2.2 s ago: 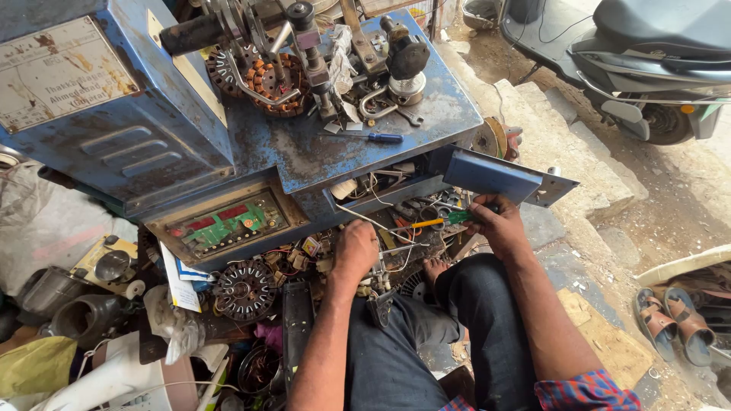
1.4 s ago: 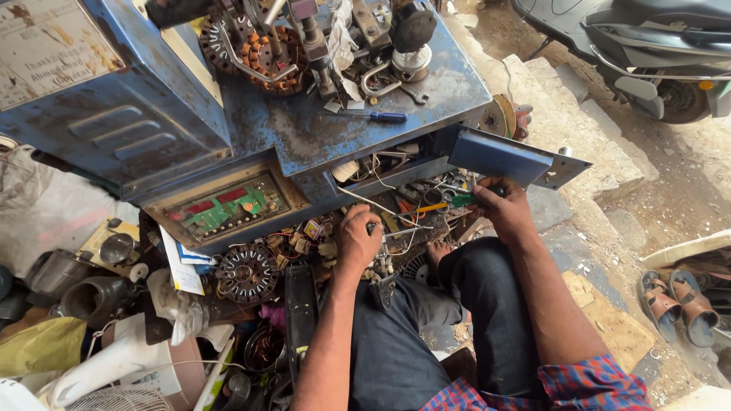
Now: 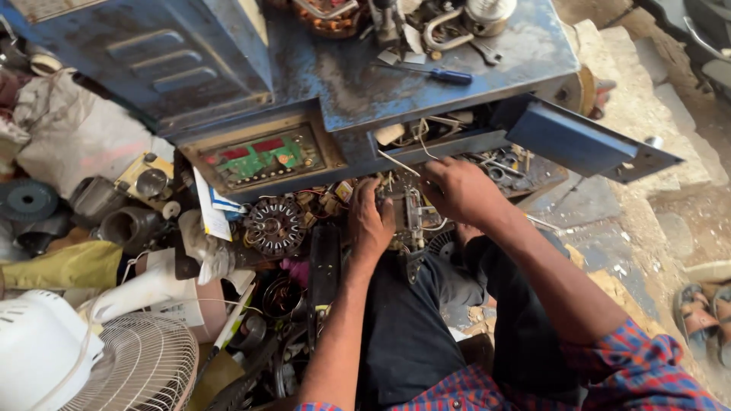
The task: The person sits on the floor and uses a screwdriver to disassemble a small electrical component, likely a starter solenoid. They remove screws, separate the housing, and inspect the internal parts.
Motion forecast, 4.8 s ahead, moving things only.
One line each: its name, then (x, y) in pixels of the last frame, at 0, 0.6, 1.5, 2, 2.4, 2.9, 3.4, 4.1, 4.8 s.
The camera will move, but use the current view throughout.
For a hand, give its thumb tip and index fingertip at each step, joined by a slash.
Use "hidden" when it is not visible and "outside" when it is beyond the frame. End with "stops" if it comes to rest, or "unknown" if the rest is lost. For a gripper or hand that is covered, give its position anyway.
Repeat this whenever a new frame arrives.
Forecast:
green-handled screwdriver with yellow sleeve: hidden hidden hidden (478, 220) (475, 219) (474, 220) (476, 221) (463, 166) (446, 97)
left hand: (389, 198)/(378, 179) (386, 200)/(375, 192) stops
right hand: (424, 187)/(428, 179) (415, 194)/(420, 198) (413, 194)/(422, 193) (414, 195)/(423, 192) (413, 192)/(424, 191) (412, 195)/(422, 190) (414, 197)/(425, 191) (433, 194)/(431, 186) (348, 86)/(363, 86)

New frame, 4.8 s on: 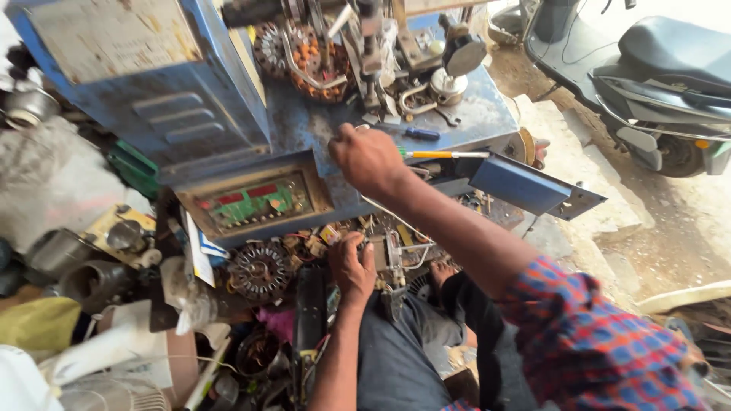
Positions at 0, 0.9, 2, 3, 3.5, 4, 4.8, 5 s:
green-handled screwdriver with yellow sleeve: (420, 154) (426, 308) stops
long metal bolt: (360, 128) (346, 134) stops
right hand: (338, 144)/(350, 145) (392, 256)/(403, 270) stops

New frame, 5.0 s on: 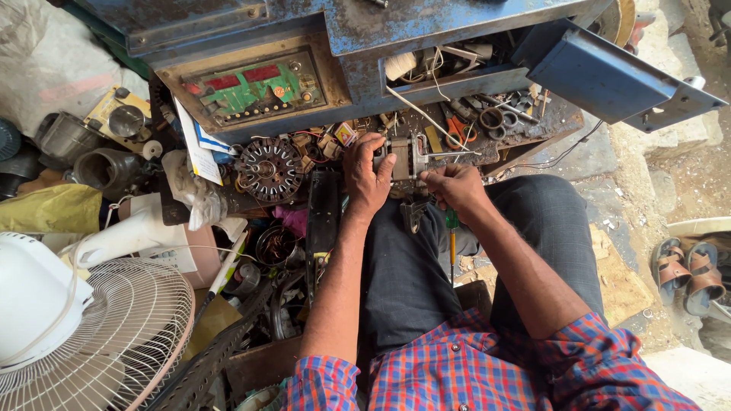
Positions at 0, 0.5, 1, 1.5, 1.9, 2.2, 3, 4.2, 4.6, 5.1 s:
green-handled screwdriver with yellow sleeve: (452, 232) (452, 231) (453, 231) (453, 231) (453, 228) (453, 229) (456, 231) (442, 130) (448, 86) (454, 107)
long metal bolt: hidden hidden hidden hidden hidden hidden hidden (402, 8) outside (404, 25)
left hand: (393, 154)/(382, 140) (393, 154)/(382, 140) (393, 153)/(381, 140) (391, 154)/(380, 141) (391, 154)/(380, 141) (391, 154)/(379, 141) (390, 155)/(379, 142) (388, 155)/(377, 142) (376, 93)/(371, 78) (381, 20)/(388, 23)
right hand: (422, 174)/(430, 186) (421, 177)/(427, 187) (420, 177)/(426, 185) (419, 176)/(426, 185) (420, 177)/(424, 184) (419, 177)/(424, 185) (417, 179)/(421, 186) (411, 14)/(413, 4) outside (415, 23)/(415, 20)

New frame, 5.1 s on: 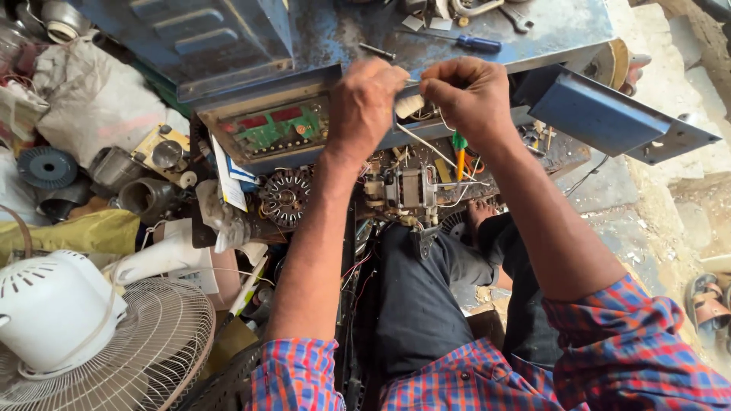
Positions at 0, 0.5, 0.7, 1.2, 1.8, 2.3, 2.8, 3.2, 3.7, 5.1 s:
green-handled screwdriver with yellow sleeve: (460, 152) (490, 230) (486, 236) (485, 238) (483, 230) (486, 223) (488, 219) (489, 215) (507, 189) (509, 186)
small metal electric motor with shaft: (410, 190) (410, 190) (410, 190) (410, 190) (410, 190) (410, 190) (410, 190) (410, 190) (415, 203) (411, 218)
long metal bolt: (413, 81) (401, 58) (399, 50) (399, 56) (400, 86) (400, 86) (396, 53) stops
left hand: (393, 77)/(400, 79) (381, 56)/(387, 56) (379, 59)/(385, 55) (397, 41)/(396, 36) (385, 33)/(395, 31) (393, 43)/(391, 39) (381, 41)/(392, 44) (388, 93)/(386, 74) (420, 228)/(422, 165) (407, 245)/(405, 192)
right hand: (423, 79)/(424, 76) (448, 184)/(448, 180) (449, 188)/(449, 185) (450, 186)/(450, 184) (466, 170)/(465, 172) (499, 154)/(497, 160) (498, 154)/(494, 158) (541, 137)/(526, 156) (588, 150)/(556, 153) (595, 152)/(560, 154)

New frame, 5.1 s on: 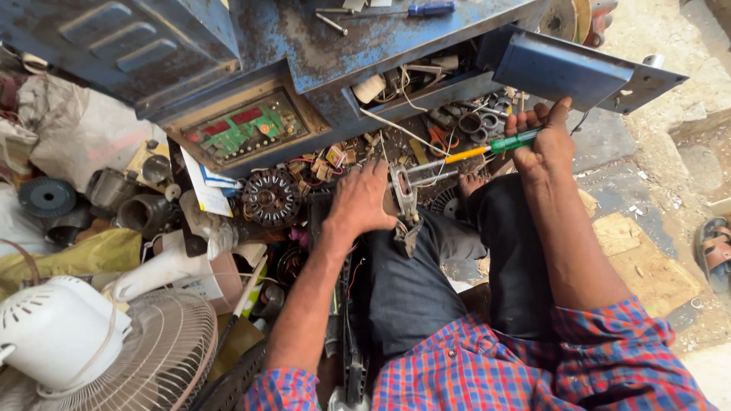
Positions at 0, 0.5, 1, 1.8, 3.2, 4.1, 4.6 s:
green-handled screwdriver with yellow sleeve: (488, 150) (489, 152) (485, 156) (502, 167) (455, 264) (461, 285) (487, 261)
small metal electric motor with shaft: (386, 194) (382, 201) (380, 203) (391, 200) (399, 216) (382, 326) (376, 308)
left hand: (387, 222)/(379, 169) (389, 228)/(374, 166) (391, 233)/(374, 168) (392, 229)/(400, 167) (395, 246)/(411, 192) (400, 338)/(396, 325) (386, 313)/(390, 293)
right hand: (568, 100)/(535, 108) (571, 103)/(537, 109) (567, 104)/(534, 112) (566, 100)/(539, 112) (448, 203)/(447, 207) (397, 271)/(399, 264) (398, 256)/(400, 247)

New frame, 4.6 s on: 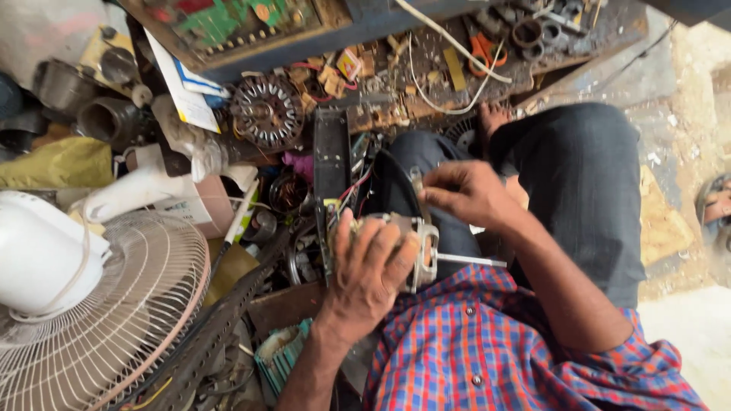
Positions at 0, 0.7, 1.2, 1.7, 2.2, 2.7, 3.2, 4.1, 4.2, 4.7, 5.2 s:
green-handled screwdriver with yellow sleeve: (531, 208) (591, 167) (573, 204) (551, 192) (546, 195) (537, 208) stops
small metal electric motor with shaft: (395, 251) (412, 245) (406, 246) (407, 246) (402, 242) (396, 240) (398, 239) (402, 238) (402, 238) (397, 239) (397, 242)
left hand: (407, 257)/(418, 236) (426, 276)/(418, 218) (422, 274)/(418, 216) (422, 272)/(418, 216) (420, 268)/(412, 212) (423, 268)/(406, 207) (426, 267)/(409, 208) (427, 267)/(414, 208) (428, 267)/(415, 208) (424, 267)/(409, 208) (427, 267)/(409, 210)
right hand: (423, 195)/(424, 185) (705, 82)/(687, 97) (716, 141)/(685, 155) (694, 133)/(659, 143) (689, 147)/(651, 163) (681, 168)/(635, 189) (680, 171)/(633, 190) (684, 168)/(640, 185) (681, 167)/(637, 184) (645, 178)/(601, 178) (601, 196)/(608, 192)

